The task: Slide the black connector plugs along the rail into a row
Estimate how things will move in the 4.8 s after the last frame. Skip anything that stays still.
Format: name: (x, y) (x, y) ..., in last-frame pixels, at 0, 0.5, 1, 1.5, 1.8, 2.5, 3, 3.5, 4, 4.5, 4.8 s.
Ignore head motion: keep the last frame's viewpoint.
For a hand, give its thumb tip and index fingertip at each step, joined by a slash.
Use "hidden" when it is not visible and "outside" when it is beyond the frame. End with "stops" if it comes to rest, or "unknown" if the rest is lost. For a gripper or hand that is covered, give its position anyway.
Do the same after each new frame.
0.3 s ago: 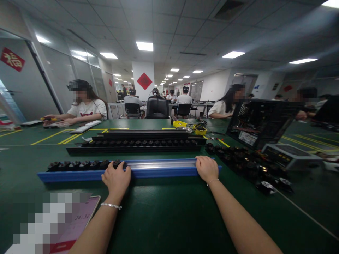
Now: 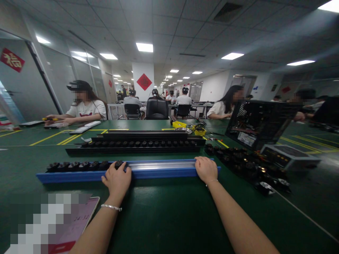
black connector plug: (120, 164) (120, 165) (121, 165) (123, 165) (123, 165) (127, 165) (129, 165) stops
left hand: (126, 167)/(125, 164) (127, 167)/(126, 164) (128, 167)/(127, 164) (129, 167)/(129, 163) (129, 166)/(129, 163) (134, 167)/(133, 163) (136, 167)/(134, 163) (137, 167)/(135, 163) stops

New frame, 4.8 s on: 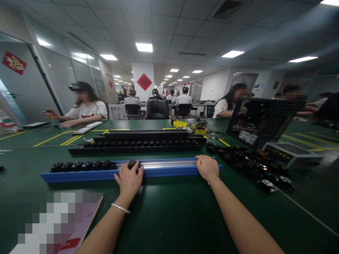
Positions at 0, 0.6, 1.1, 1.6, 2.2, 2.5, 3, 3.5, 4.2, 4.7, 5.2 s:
black connector plug: (132, 164) (134, 164) (138, 164) (139, 163) (138, 165) (137, 165) (140, 164) (140, 165) (141, 165) (143, 165) (145, 164)
left hand: (141, 167)/(137, 162) (143, 168)/(139, 162) (146, 169)/(143, 162) (146, 170)/(144, 162) (144, 169)/(143, 164) (143, 170)/(142, 164) (145, 170)/(145, 164) (144, 170)/(145, 164) (147, 170)/(147, 164) (148, 170)/(148, 164) (150, 171)/(150, 164)

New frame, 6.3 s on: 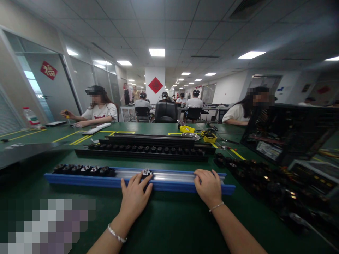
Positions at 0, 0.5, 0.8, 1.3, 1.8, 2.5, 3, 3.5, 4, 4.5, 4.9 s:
black connector plug: (147, 174) (149, 173) (151, 174) (151, 174) (153, 174) (157, 174) (161, 174) (162, 174) (163, 174) (167, 175) (170, 175)
left hand: (149, 184)/(151, 176) (151, 185)/(154, 176) (152, 186)/(155, 176) (149, 184)/(146, 174) (151, 185)/(150, 176) (153, 188)/(154, 178) (155, 191)/(158, 179) (156, 192)/(159, 178) unknown
right hand: (198, 176)/(193, 174) (197, 176)/(193, 175) (198, 176)/(192, 175) (198, 176)/(192, 175) (198, 176)/(193, 175) (187, 179)/(182, 176) (170, 192)/(163, 179) (170, 190)/(163, 178) (172, 189)/(165, 179) (175, 188)/(169, 180) (178, 187)/(172, 181)

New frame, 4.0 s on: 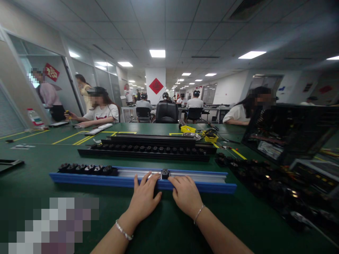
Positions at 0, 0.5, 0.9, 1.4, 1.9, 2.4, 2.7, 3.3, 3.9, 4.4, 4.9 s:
black connector plug: (165, 174) (169, 174) (172, 174) (176, 174) (177, 174) (181, 174) (182, 174) (183, 174) (185, 174) (189, 174) (192, 174)
right hand: (174, 188)/(167, 178) (177, 187)/(171, 179) (180, 186)/(174, 180) (182, 185)/(179, 180) (182, 184)/(180, 181) (185, 180)/(184, 183) (180, 178)/(183, 171) (182, 175)/(182, 171) (184, 175)/(184, 170) (187, 175)/(188, 171) (190, 176)/(190, 172)

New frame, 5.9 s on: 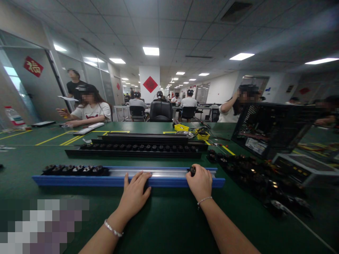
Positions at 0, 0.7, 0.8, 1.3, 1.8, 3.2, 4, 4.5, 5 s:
black connector plug: (193, 170) (201, 169) (201, 169) (203, 169) (205, 170) (215, 169) (220, 169) (223, 170) (228, 170)
right hand: (192, 172)/(192, 168) (199, 172)/(200, 164) (200, 172)/(201, 164) (200, 172)/(204, 166) (203, 173)/(206, 165) (214, 172)/(214, 165) (217, 172)/(219, 166) (221, 172)/(222, 166) (225, 173)/(227, 167)

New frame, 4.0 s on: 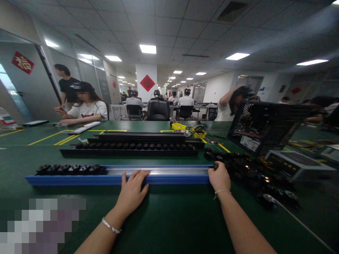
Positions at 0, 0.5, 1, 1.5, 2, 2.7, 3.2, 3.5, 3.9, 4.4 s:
black connector plug: (216, 166) (219, 166) (223, 167) (251, 159) hidden hidden hidden hidden hidden hidden
left hand: (146, 184)/(149, 174) (145, 184)/(149, 173) (145, 184)/(149, 174) (145, 185)/(150, 174) (140, 178)/(141, 170) (107, 170)/(104, 169) (108, 170)/(103, 169) (107, 170)/(104, 168) (107, 170)/(106, 168) (108, 170)/(108, 168)
right hand: (213, 168)/(215, 163) (217, 169)/(218, 163) (221, 169)/(223, 164) (246, 161)/(251, 157) (225, 157)/(226, 150) (193, 171)/(190, 164) (186, 175)/(190, 177) stops

